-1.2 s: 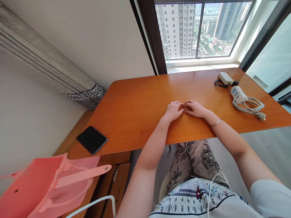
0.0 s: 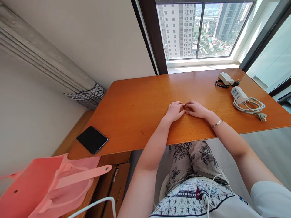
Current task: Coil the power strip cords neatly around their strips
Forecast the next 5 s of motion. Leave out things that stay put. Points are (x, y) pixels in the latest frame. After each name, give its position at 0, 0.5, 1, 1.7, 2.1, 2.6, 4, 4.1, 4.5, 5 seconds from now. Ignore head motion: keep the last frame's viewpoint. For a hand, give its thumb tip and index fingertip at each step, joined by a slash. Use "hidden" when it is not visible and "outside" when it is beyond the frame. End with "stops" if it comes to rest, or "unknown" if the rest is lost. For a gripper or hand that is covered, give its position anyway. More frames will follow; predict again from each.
white power strip with grey cord: (244, 100) (244, 100) (244, 100) (244, 100) (243, 99) (227, 97) (190, 98) (190, 97) (198, 95) (205, 98)
left hand: (185, 110)/(184, 106) (185, 110)/(185, 106) (183, 108)/(184, 105) (183, 108)/(184, 105) (184, 108)/(185, 105) (184, 108)/(185, 105) (180, 99)/(178, 100) (178, 97)/(176, 98) (163, 91)/(164, 93) (179, 100)/(174, 96)
right hand: (185, 112)/(183, 109) (186, 112)/(183, 109) (186, 112)/(183, 109) (231, 111)/(238, 99) (241, 111)/(242, 107) (228, 102)/(229, 103) (199, 91)/(194, 94) (201, 90)/(196, 92) (212, 87)/(208, 87) (223, 86)/(219, 87)

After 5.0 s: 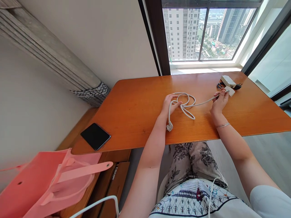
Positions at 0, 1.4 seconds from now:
left hand: (181, 101)/(176, 97) (174, 96)/(176, 97)
right hand: (225, 88)/(220, 90) (205, 96)/(203, 95)

